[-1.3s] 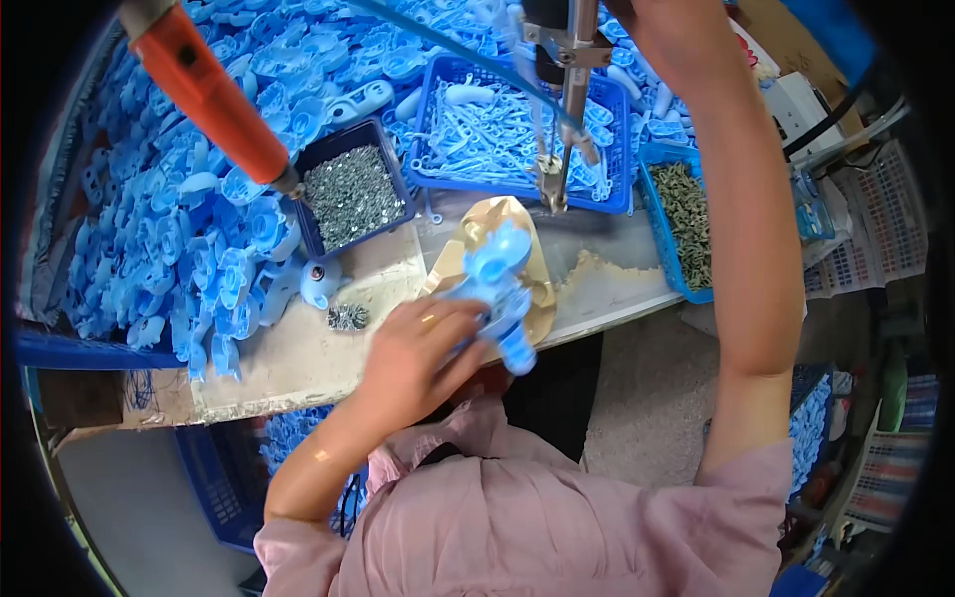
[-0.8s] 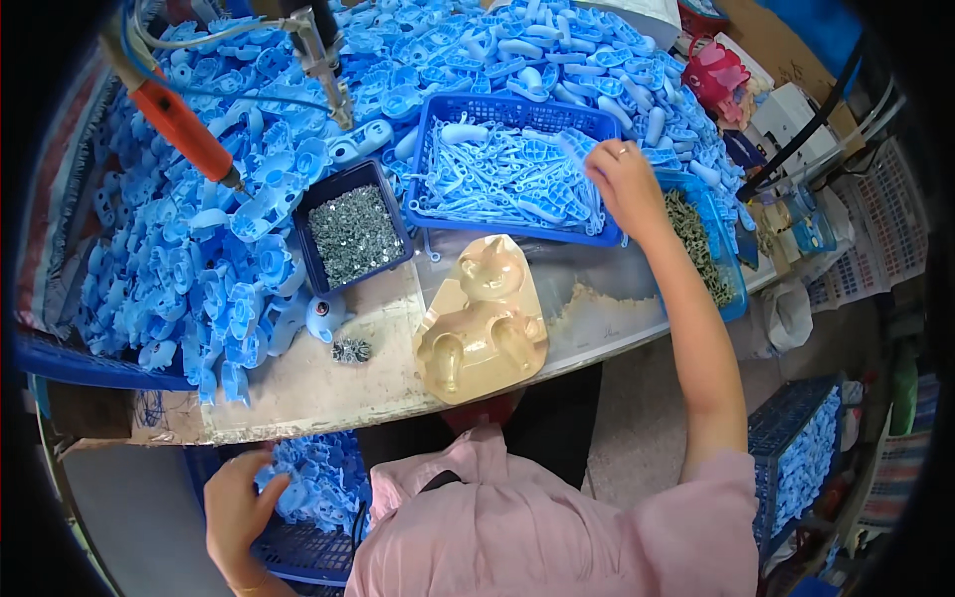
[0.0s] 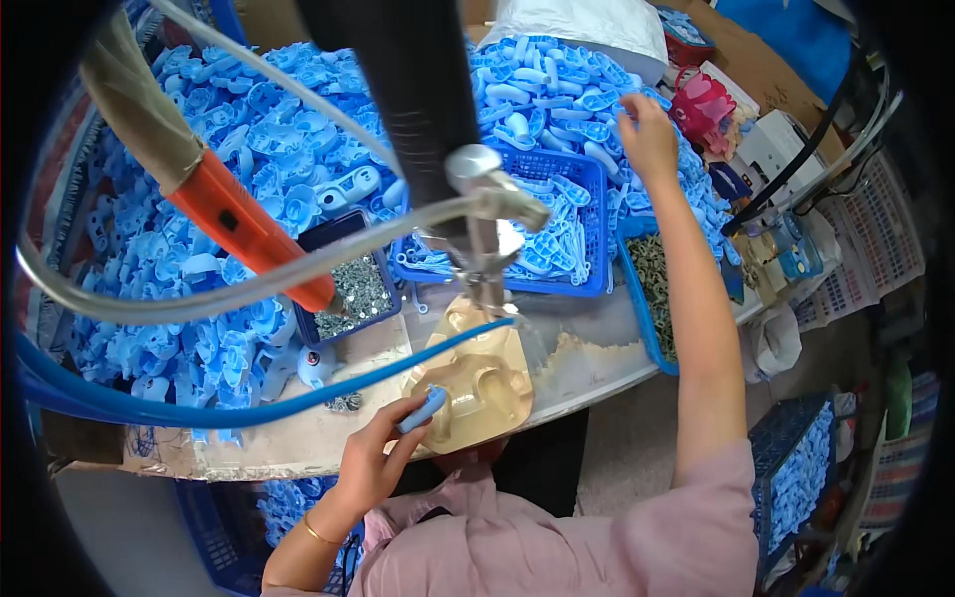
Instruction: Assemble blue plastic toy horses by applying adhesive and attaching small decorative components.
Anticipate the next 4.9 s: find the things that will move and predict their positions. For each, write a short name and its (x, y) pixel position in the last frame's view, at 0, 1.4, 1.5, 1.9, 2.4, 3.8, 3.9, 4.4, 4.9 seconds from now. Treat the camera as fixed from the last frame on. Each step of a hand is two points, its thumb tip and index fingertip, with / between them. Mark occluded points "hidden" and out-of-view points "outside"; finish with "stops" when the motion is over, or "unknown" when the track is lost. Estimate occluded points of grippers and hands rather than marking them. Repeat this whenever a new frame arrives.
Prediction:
blue horse body shell: hidden hidden hidden (193, 347) (430, 376) (473, 373) (472, 373) (473, 374) (486, 367)
thin blue link rod with ring end: hidden hidden hidden hidden hidden hidden hidden (511, 228) (498, 388)
left hand: (419, 433)/(419, 403) (428, 433)/(422, 410) (362, 404)/(350, 385) (190, 372)/(185, 360) (322, 409)/(342, 359) (444, 427)/(425, 367) (446, 424)/(429, 368) (448, 419)/(434, 367) (497, 406)/(493, 359)
right hand: (614, 117)/(617, 106) (503, 389)/(519, 383) (506, 387)/(519, 381) (490, 391)/(500, 390) (475, 435)/(482, 373) (523, 245)/(523, 237) (499, 239)/(500, 232) (515, 195)/(513, 201) (525, 379)/(523, 374)

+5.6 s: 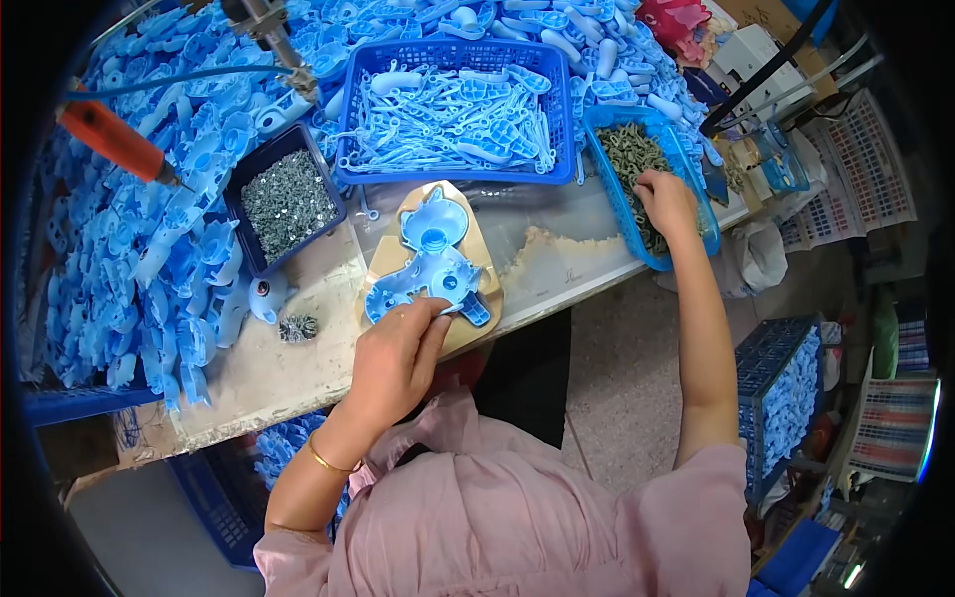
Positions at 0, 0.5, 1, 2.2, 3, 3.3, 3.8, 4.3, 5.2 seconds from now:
orange electric screwdriver: (112, 139) (112, 139) (112, 139) (112, 139) (112, 139) (112, 139) (178, 91) (241, 88) (269, 177)
blue horse body shell: (430, 275) (430, 275) (430, 275) (426, 284) (421, 282) (399, 299) (389, 306) stops
thin blue link rod with ring end: (443, 310) (447, 310) (446, 326) (430, 283) (432, 280) hidden hidden hidden hidden
left hand: (443, 327)/(444, 313) (440, 323)/(449, 313) (441, 334)/(430, 329) (413, 305)/(392, 276) (409, 296)/(399, 296) (386, 295)/(372, 283) (319, 217)/(323, 210) (319, 199)/(322, 192) (396, 308)/(375, 301)
right hand: (639, 189)/(644, 184) (573, 233)/(562, 201) (452, 308)/(443, 296) (465, 273)/(462, 253) (467, 267)/(458, 256) (182, 208)/(174, 149) (163, 133)/(184, 82) (240, 131)/(247, 71) (287, 267)/(263, 201)

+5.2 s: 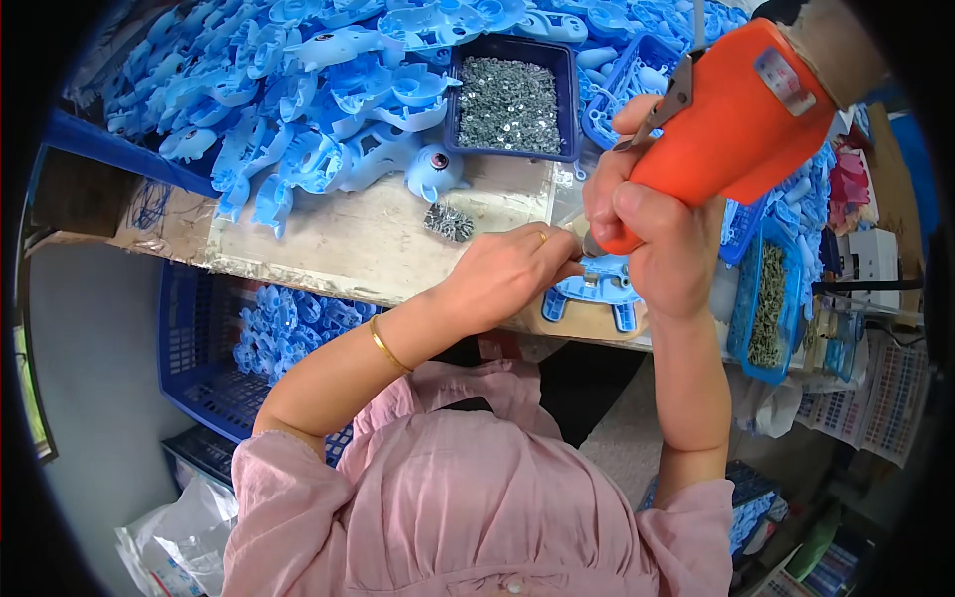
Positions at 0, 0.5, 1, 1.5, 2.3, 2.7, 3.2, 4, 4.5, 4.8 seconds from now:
orange electric screwdriver: (716, 131) (741, 146) (690, 162) (687, 169) outside stops
black pneumatic screwdriver with metal feeder: outside outside outside outside outside (814, 183) (841, 202) outside stops
blue horse body shell: (600, 279) (600, 279) (592, 276) (591, 278) (618, 268) (634, 272) (630, 268) (443, 366) hidden hidden
blue horse front leg: (625, 316) (625, 316) (625, 316) (625, 316) (625, 316) (625, 316) (625, 316) (389, 424) hidden hidden
blue horse hind leg: hidden hidden hidden hidden hidden hidden hidden hidden (730, 194) (648, 292)
left hand: (573, 271)/(561, 253) (580, 291)/(576, 268) (577, 301)/(574, 232) (569, 298)/(569, 237) (569, 305)/(587, 253) (603, 308)/(615, 279) (602, 302)/(606, 279) (366, 395)/(369, 376) (502, 331)/(522, 270) (616, 313)/(637, 279)
right hand: (622, 191)/(618, 109) (652, 195)/(628, 128) (612, 180)/(614, 152) (612, 184)/(619, 183) unknown

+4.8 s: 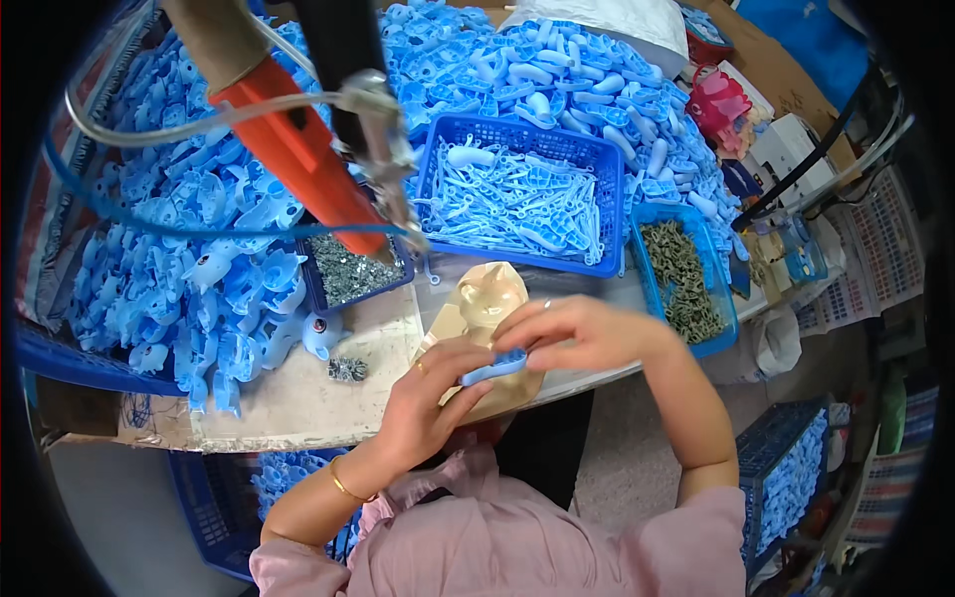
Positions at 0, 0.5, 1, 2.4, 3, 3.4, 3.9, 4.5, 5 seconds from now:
blue horse body shell: hidden hidden hidden (249, 266) (461, 340) (468, 343) (473, 341) (479, 344) (479, 347)
blue horse hind leg: (492, 367) (449, 384) (438, 373) (442, 399) stops
left hand: (488, 390)/(489, 356) (443, 404)/(444, 376) (431, 402)/(437, 375) (236, 288)/(229, 278) (507, 377)/(502, 348) (467, 403)/(456, 347) (449, 394)/(418, 326) (460, 399)/(436, 335) (458, 397)/(437, 333)
right hand: (534, 361)/(505, 353) (567, 126)/(554, 105) (584, 123)/(594, 128) (509, 357)/(501, 352) (566, 301)/(558, 294) (499, 387)/(477, 369) (507, 381)/(470, 371) stops

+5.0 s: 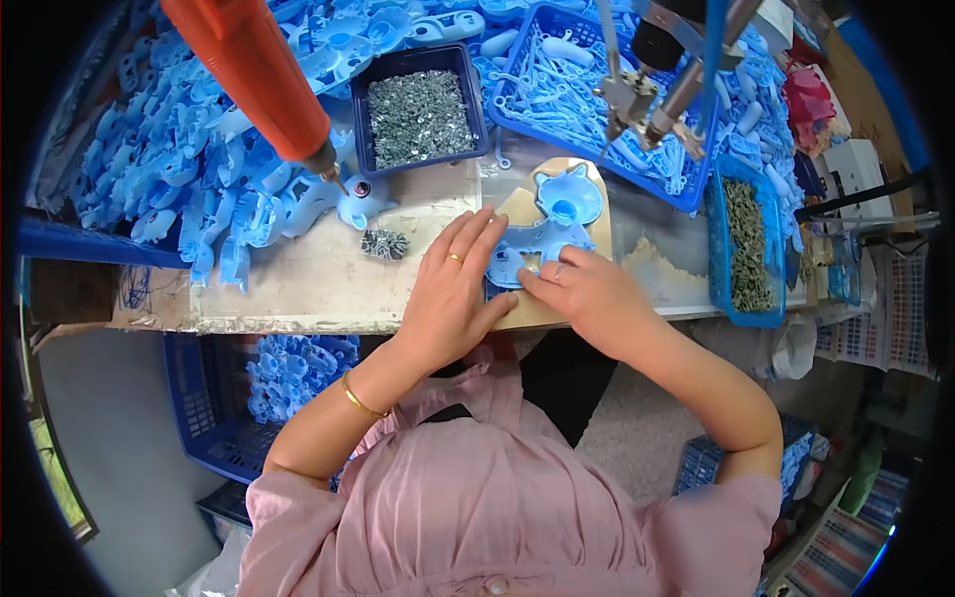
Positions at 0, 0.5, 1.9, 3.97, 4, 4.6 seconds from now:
blue horse body shell: (543, 245) (551, 249) (576, 232) (542, 249) stops
left hand: (505, 298)/(501, 218) (512, 300)/(512, 230) (556, 251)/(563, 263) (519, 275)/(516, 218) (514, 275)/(512, 216) (511, 262)/(506, 253)
right hand: (558, 297)/(523, 277) (637, 142)/(632, 131) (740, 232)/(747, 230) (574, 253)/(572, 230) (573, 253)/(571, 230) (571, 261)/(565, 249)

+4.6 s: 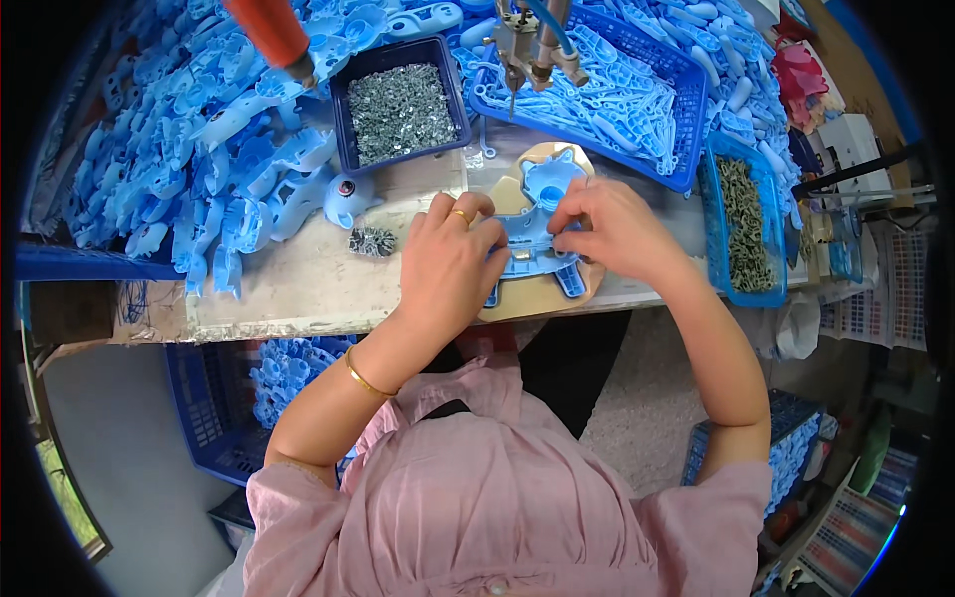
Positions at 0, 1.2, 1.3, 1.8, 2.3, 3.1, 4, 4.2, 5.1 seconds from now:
orange electric screwdriver: (269, 30) outside outside (515, 3) (551, 27) (539, 101) (405, 8) outside outside
black pneumatic screwdriver with metal feeder: (530, 33) (530, 33) (530, 33) (530, 33) (530, 33) (530, 33) (530, 33) (530, 33) (728, 63)
blue horse body shell: (531, 239) (509, 236) (509, 236) (509, 236) (509, 236) (511, 251) (516, 246) (511, 239) (548, 223)
left hand: (500, 252)/(494, 243) (393, 131)/(395, 135) (395, 129)/(397, 132) (466, 209)/(462, 200) (487, 236)/(485, 227) (507, 281)/(493, 204) (495, 267)/(473, 201) (490, 271)/(483, 223) (543, 283)/(545, 256)
right hand: (562, 249)/(556, 236) (382, 20)/outside (395, 18)/outside (404, 77)/(409, 45) (431, 100)/(428, 71) (465, 154)/(464, 133) (369, 102)/outside (479, 45)/outside outside

